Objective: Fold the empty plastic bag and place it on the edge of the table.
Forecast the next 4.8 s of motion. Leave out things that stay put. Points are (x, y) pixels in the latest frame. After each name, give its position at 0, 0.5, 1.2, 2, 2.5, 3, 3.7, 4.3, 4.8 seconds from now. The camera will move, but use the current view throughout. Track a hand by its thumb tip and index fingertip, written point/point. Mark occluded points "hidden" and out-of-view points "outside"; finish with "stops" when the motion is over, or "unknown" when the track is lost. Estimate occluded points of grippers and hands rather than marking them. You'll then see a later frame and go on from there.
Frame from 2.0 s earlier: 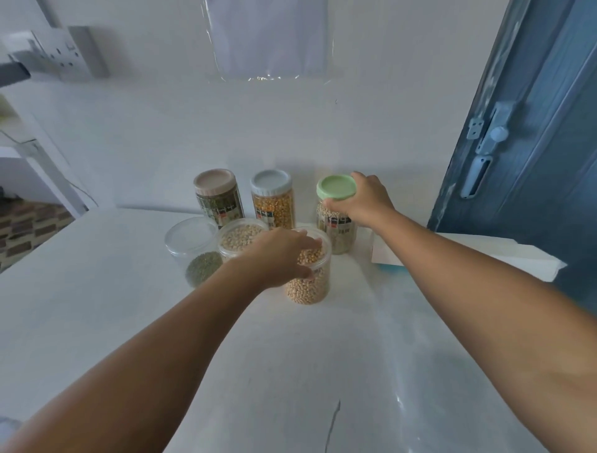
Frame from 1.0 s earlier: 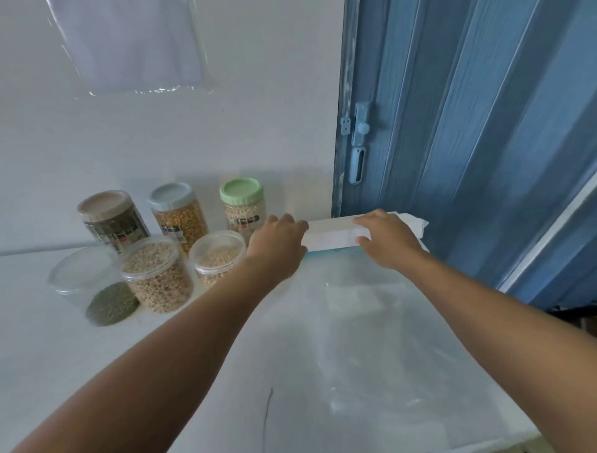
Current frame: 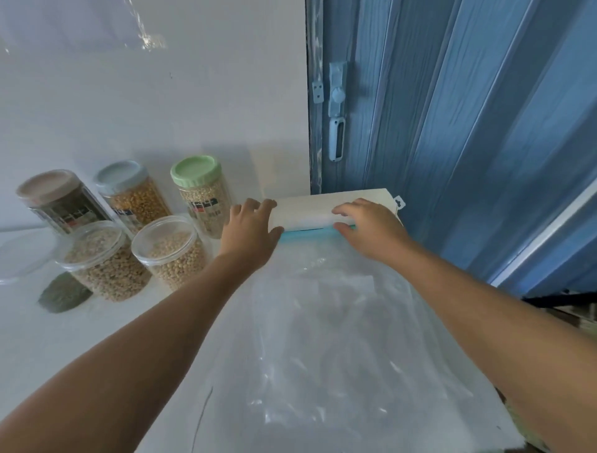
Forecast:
clear plastic bag with blue zip: (336, 322) (330, 313) (331, 309) (331, 313) (333, 315) (333, 309) (323, 304) (316, 294) (326, 283)
left hand: (281, 228)/(273, 205) (329, 420)/(316, 323) (344, 446)/(328, 379) (315, 432)/(333, 368) (302, 390)/(317, 373) (318, 420)/(325, 348) (301, 377)/(302, 319) (292, 342)/(291, 308) (338, 355)/(329, 302)
right hand: (338, 223)/(335, 211) (332, 388)/(344, 315) (342, 406)/(348, 320) (347, 401)/(349, 321) (350, 450)/(348, 320) (364, 377)/(335, 313) (353, 342)/(331, 286) (342, 313)/(333, 289) (347, 324)/(337, 299)

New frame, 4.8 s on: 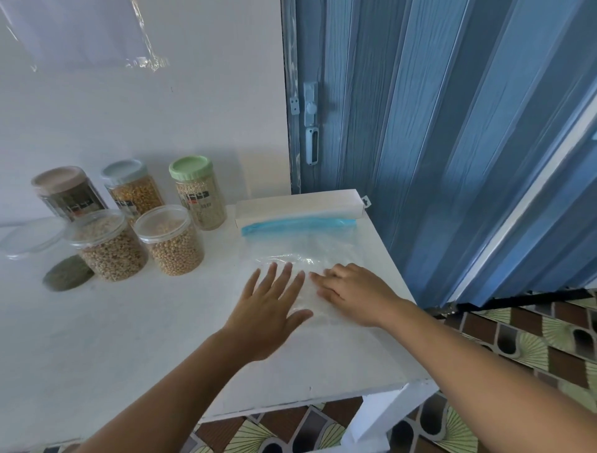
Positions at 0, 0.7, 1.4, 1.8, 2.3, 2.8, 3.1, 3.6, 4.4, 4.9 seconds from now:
clear plastic bag with blue zip: (303, 265) (302, 267) (304, 270) (304, 271) (303, 268) (289, 282) (288, 271) (285, 261) (285, 257) (298, 258)
left hand: (309, 310)/(302, 271) (306, 315)/(300, 274) (305, 316)/(298, 276) (292, 327)/(296, 294) (293, 324)/(294, 288) (261, 287)/(271, 276) (239, 271)/(237, 247) (240, 253)/(227, 251) (246, 242)/(235, 235) (294, 263)/(287, 234)
right hand: (317, 289)/(311, 273) (314, 295)/(309, 271) (318, 314)/(317, 281) (318, 326)/(316, 282) (330, 294)/(313, 275) (319, 273)/(313, 223) (317, 263)/(324, 218) (322, 240)/(337, 221) (323, 232)/(326, 231) (315, 243)/(321, 238)

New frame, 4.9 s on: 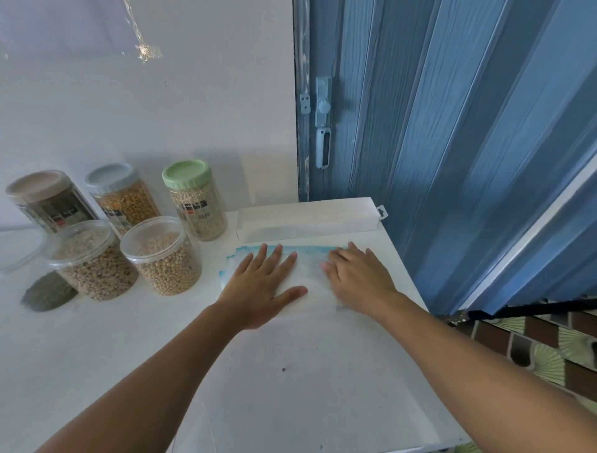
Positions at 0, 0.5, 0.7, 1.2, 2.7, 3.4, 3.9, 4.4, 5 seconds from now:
clear plastic bag with blue zip: (306, 277) (300, 274) (298, 274) (298, 276) (293, 275) (296, 270) (299, 270) (296, 272) (295, 275)
left hand: (302, 287)/(294, 250) (299, 284)/(292, 250) (300, 287)/(292, 251) (300, 288)/(293, 253) (263, 280)/(270, 257) (269, 257)/(262, 222) (288, 277)/(289, 251) (278, 268)/(286, 250) (283, 274)/(286, 251)
right hand: (326, 262)/(332, 253) (307, 276)/(315, 246) (306, 276)/(315, 246) (310, 298)/(309, 265) (318, 269)/(309, 237) (317, 269)/(330, 230) (305, 260)/(306, 231) (307, 272)/(308, 249) (305, 274)/(306, 247)

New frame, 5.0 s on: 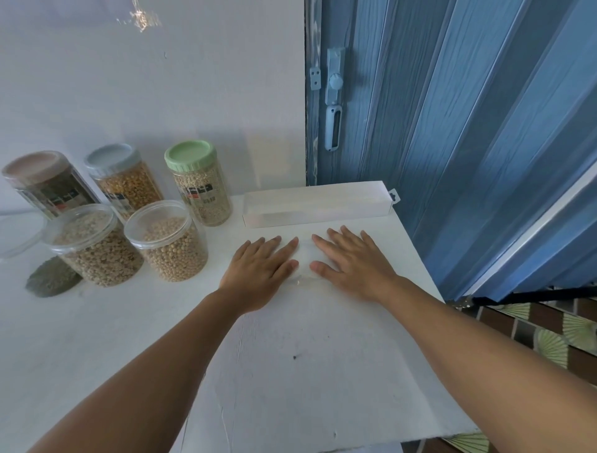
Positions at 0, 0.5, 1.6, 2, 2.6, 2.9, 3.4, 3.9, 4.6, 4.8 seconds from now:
long white box: (317, 205) (317, 205) (317, 205) (317, 205) (317, 205) (317, 205) (317, 205) (317, 205) (321, 218) (322, 220)
clear plastic bag with blue zip: (304, 262) (286, 262) (305, 261) (311, 217) (310, 178) (313, 188) (314, 190) (316, 197) (322, 209) (323, 212)
left hand: (292, 261)/(295, 237) (261, 261)/(217, 239) (263, 244)/(240, 251) (262, 206)/(236, 199) (268, 173)/(243, 163) (274, 186)/(251, 173) (278, 190)/(259, 176) (291, 192)/(272, 169) (294, 202)/(285, 197) (299, 209)/(286, 205)
right hand: (315, 261)/(315, 233) (315, 263)/(315, 234) (346, 247)/(394, 220) (361, 209)/(419, 196) (350, 164)/(380, 135) (348, 180)/(374, 152) (349, 193)/(366, 161) (350, 180)/(359, 179) (355, 196)/(349, 192) (355, 201)/(350, 196)

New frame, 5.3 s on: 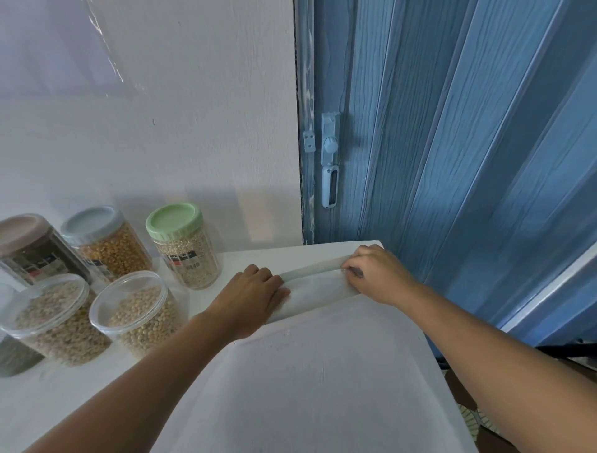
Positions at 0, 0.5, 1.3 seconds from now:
left hand: (289, 286)/(278, 288) (296, 294)/(294, 284) (280, 308)/(269, 271)
right hand: (350, 270)/(346, 275) (341, 272)/(348, 289) (328, 294)/(339, 269)

